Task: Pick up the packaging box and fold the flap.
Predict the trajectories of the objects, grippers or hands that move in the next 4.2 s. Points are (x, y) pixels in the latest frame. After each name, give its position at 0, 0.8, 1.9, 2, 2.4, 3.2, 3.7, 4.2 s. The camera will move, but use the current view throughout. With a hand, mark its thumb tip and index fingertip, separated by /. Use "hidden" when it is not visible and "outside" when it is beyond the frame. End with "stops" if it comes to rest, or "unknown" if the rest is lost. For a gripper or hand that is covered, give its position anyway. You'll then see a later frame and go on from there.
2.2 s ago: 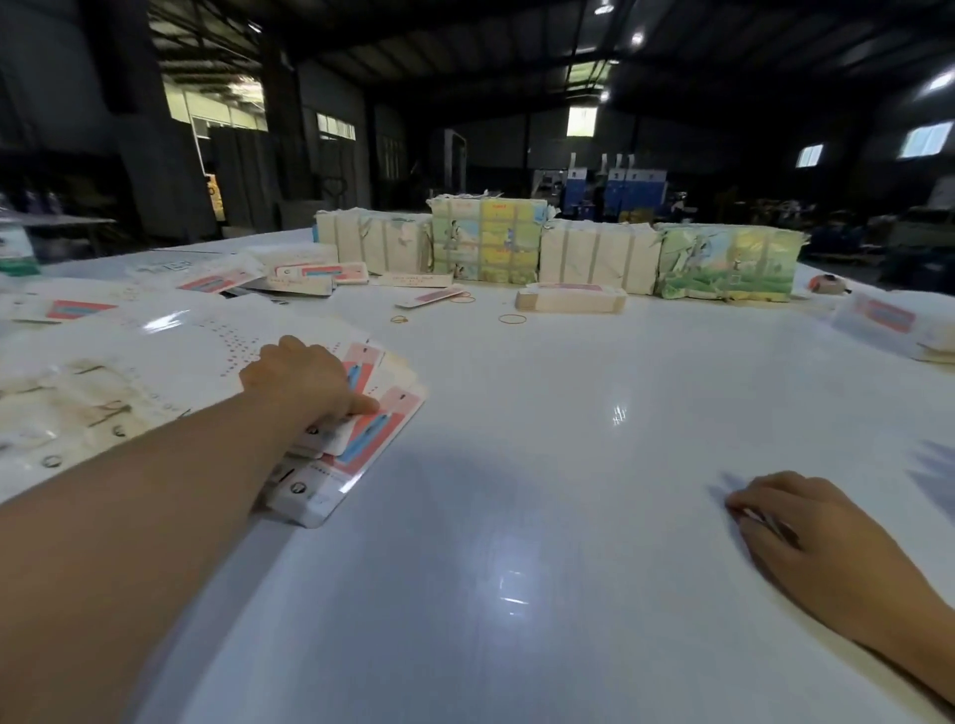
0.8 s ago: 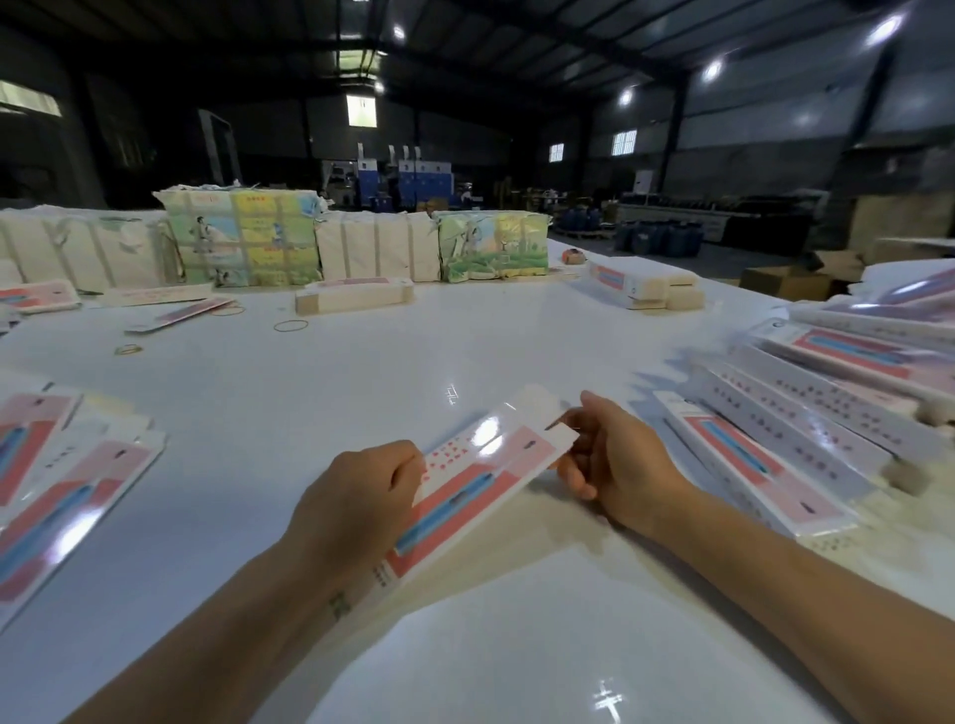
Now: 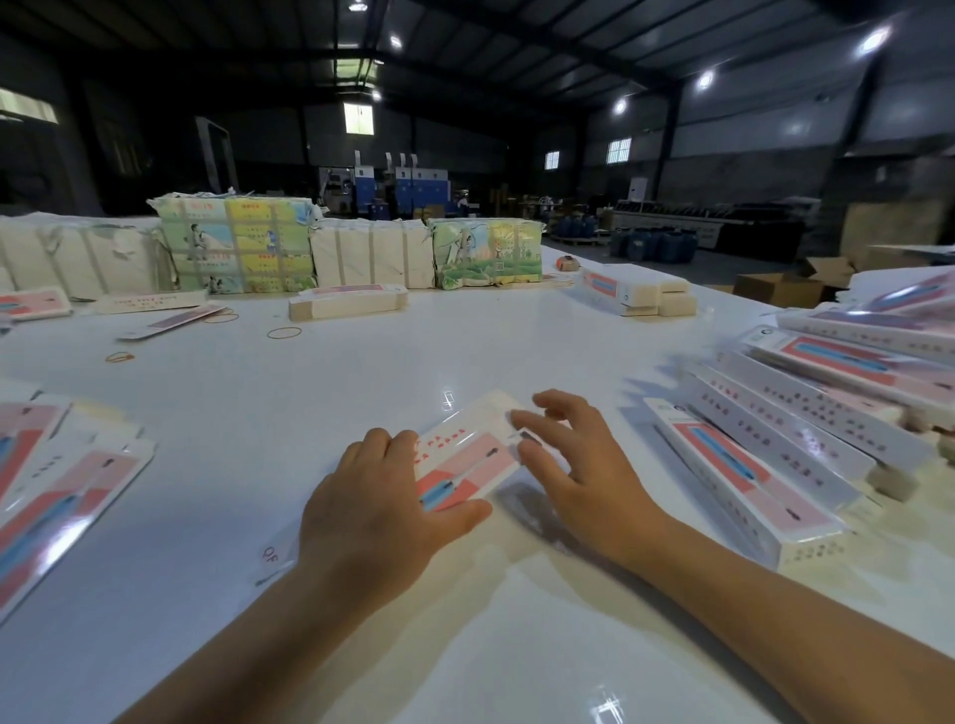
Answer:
pink and white toothbrush box: (418, 485) (418, 477) (404, 465) (397, 463) (406, 491) (410, 479) (421, 505) (416, 489)
left hand: (485, 505)/(425, 429) (480, 511)/(435, 422) (468, 473)/(416, 447) (460, 472)/(406, 441) (483, 501)/(430, 439) (484, 493)/(437, 420) (519, 492)/(454, 461) (497, 490)/(427, 467)
right hand: (523, 437)/(507, 411) (508, 460)/(493, 424) (527, 428)/(537, 378) (531, 427)/(531, 401) (520, 441)/(507, 460) (507, 428)/(556, 358) (532, 453)/(532, 480) (528, 428)/(495, 431)

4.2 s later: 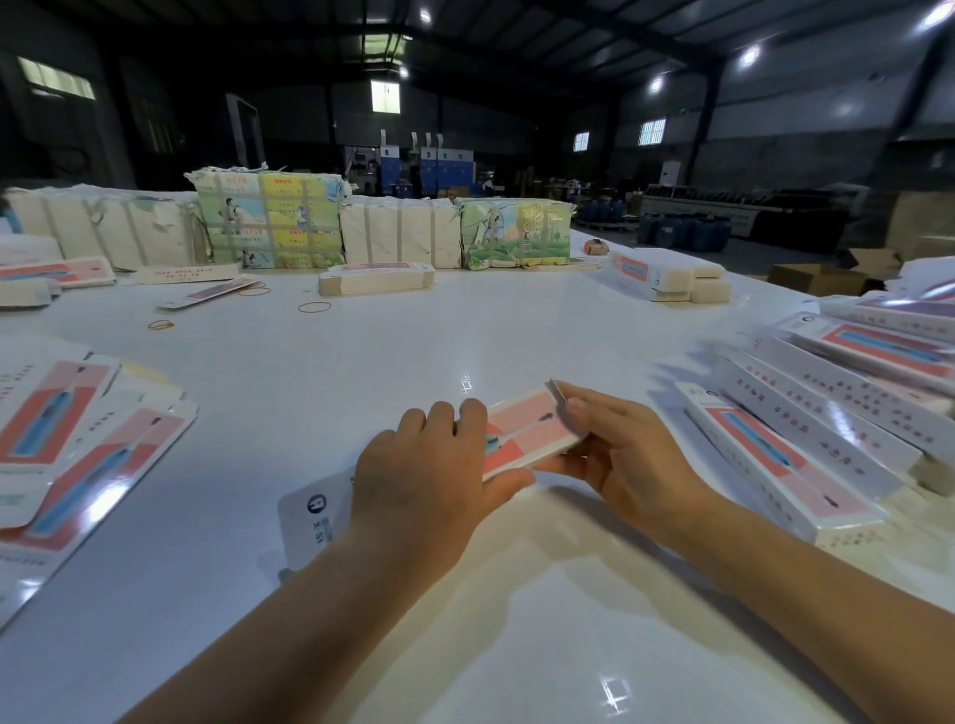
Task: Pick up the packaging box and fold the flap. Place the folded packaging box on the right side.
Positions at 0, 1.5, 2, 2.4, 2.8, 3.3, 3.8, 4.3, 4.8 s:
pink and white toothbrush box: (448, 458) (426, 469) (415, 470) (653, 251) outside (833, 347) stops
pink and white toothbrush box: hidden hidden hidden hidden hidden hidden (4, 455) outside (126, 365)
left hand: (529, 462)/(458, 439) (523, 463)/(443, 455) (526, 486)/(447, 451) (538, 473)/(526, 428) unknown
right hand: (560, 405)/(527, 405) (551, 423)/(569, 440) (517, 482)/(504, 396) (704, 278)/(702, 231) outside (609, 305)/(593, 294) (545, 477)/(530, 476) (548, 479)/(501, 475) (537, 465)/(526, 468)

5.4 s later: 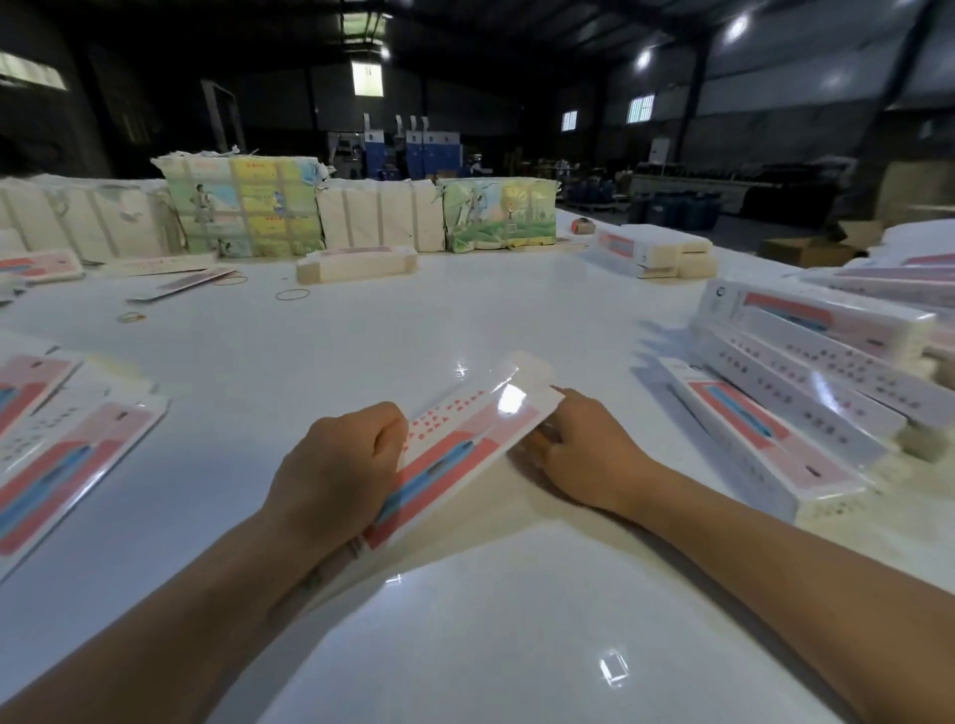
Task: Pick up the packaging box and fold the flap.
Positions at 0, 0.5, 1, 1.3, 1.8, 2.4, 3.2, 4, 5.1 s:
pink and white toothbrush box: (430, 466) (427, 453) (384, 450) (391, 446) (396, 440) (403, 446) (393, 442) (398, 453) (409, 457)
left hand: (415, 418)/(395, 457) (489, 471)/(432, 382) (473, 464)/(403, 375) (487, 461)/(406, 368) (464, 485)/(393, 398) (481, 478)/(429, 387) (463, 453)/(423, 420) (482, 466)/(425, 404) (504, 461)/(440, 390)
right hand: (528, 426)/(513, 431) (536, 389)/(540, 406) (505, 413)/(494, 393) (483, 417)/(478, 380) (499, 403)/(488, 387) (503, 425)/(497, 398) (504, 417)/(502, 376) (526, 401)/(512, 412) (528, 379)/(529, 408)

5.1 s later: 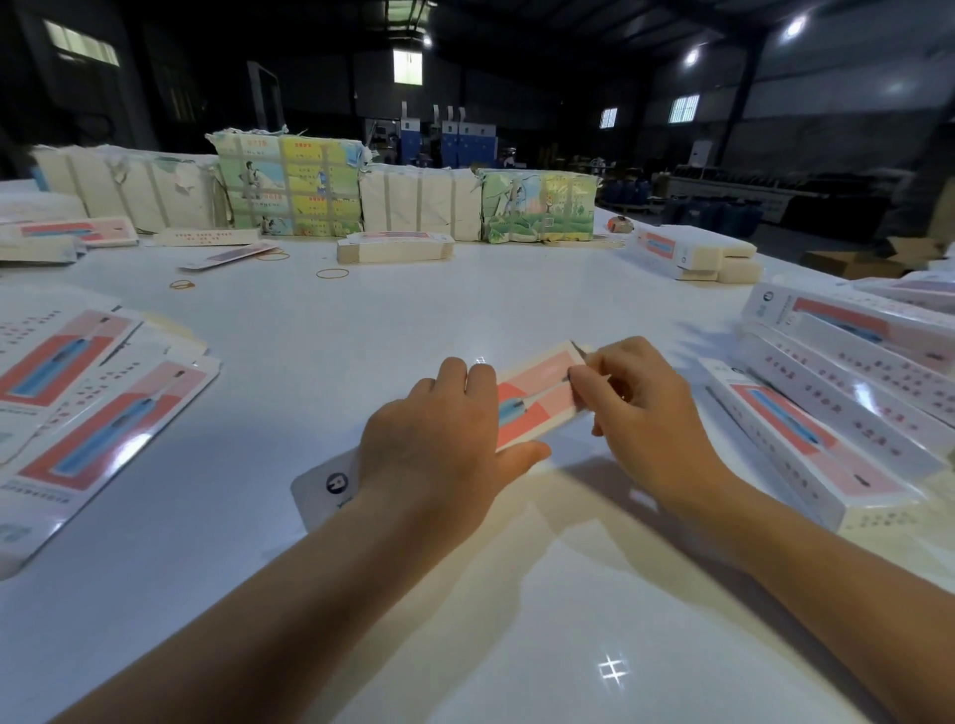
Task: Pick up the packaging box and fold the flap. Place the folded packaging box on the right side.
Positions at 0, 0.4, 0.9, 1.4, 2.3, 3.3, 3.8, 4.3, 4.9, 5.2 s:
pink and white toothbrush box: (460, 424) (470, 424) (476, 425) (462, 419) (462, 425) (429, 416) (797, 162) outside stops
left hand: (549, 438)/(487, 366) (556, 425)/(491, 364) (572, 434)/(506, 386) (530, 450)/(469, 397) (543, 460)/(483, 404) (519, 441)/(457, 385) unknown
right hand: (574, 362)/(573, 391) (567, 369)/(547, 356) (577, 370)/(575, 369) (589, 365)/(554, 362) (595, 367)/(569, 380) (531, 430)/(530, 332) (829, 205)/(836, 180) outside (525, 429)/(508, 423) (532, 448)/(516, 441)

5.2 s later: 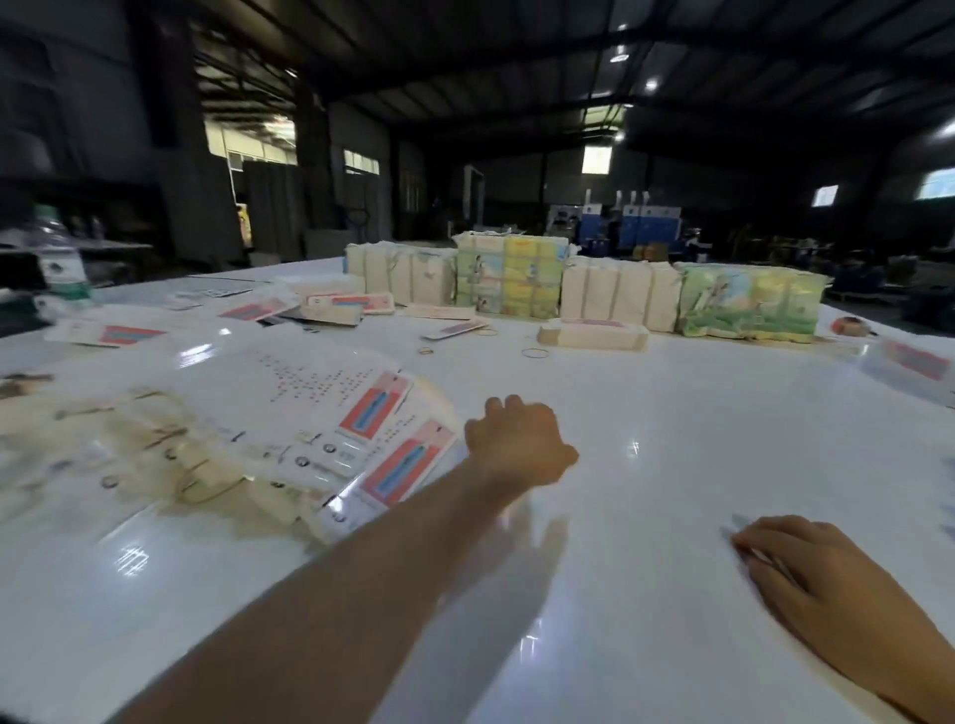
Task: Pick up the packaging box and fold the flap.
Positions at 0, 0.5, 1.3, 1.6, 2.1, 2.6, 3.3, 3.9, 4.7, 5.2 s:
pink and white toothbrush box: (391, 475) (381, 478) (689, 543) (693, 538) (696, 527) (690, 536) (680, 554) (702, 549) stops
left hand: (567, 446)/(538, 433) (431, 471)/(401, 449) (661, 591)/(701, 541) (660, 571)/(699, 528) (762, 559)/(681, 489) (765, 571)/(675, 511) (783, 602)/(692, 529) (808, 598)/(710, 526) (793, 597)/(695, 526) (797, 603)/(701, 545)
right hand: (752, 570)/(731, 557) (759, 576)/(738, 563) (815, 551)/(778, 555) (843, 480)/(784, 492) (847, 486)/(825, 493) (813, 521)/(811, 477) (810, 547)/(795, 545) (801, 518)/(787, 526) (847, 508)/(805, 478) (821, 512)/(806, 492)

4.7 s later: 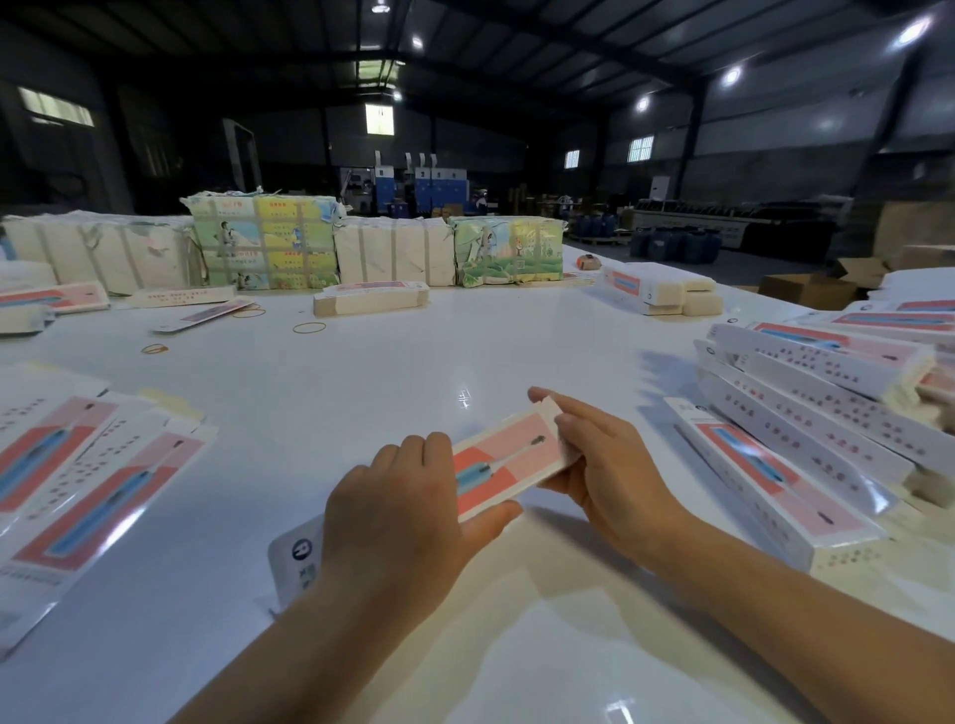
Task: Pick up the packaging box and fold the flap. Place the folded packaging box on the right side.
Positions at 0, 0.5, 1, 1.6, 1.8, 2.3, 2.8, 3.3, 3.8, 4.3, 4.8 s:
pink and white toothbrush box: (436, 490) (433, 497) (409, 491) (389, 506) (444, 450) outside outside hidden hidden hidden hidden
pink and white toothbrush box: hidden hidden hidden hidden hidden hidden hidden (67, 515) (42, 540) (68, 529) (274, 371)
left hand: (517, 511)/(443, 470) (520, 515)/(445, 488) (503, 497)/(435, 439) (466, 554)/(405, 498) (489, 488)/(427, 421) (511, 503)/(527, 466) (525, 503)/(510, 493) (516, 501)/(496, 468) (143, 497)/(49, 483) (170, 503)/(115, 482) (277, 374)/(290, 364)
right hand: (560, 414)/(523, 397) (536, 424)/(521, 410) (520, 425)/(524, 417) (502, 519)/(472, 410) (517, 476)/(494, 397) outside (727, 190)/(710, 162) (521, 460)/(504, 458) (526, 492)/(503, 495) (520, 488)/(502, 487) (510, 467)/(501, 480)

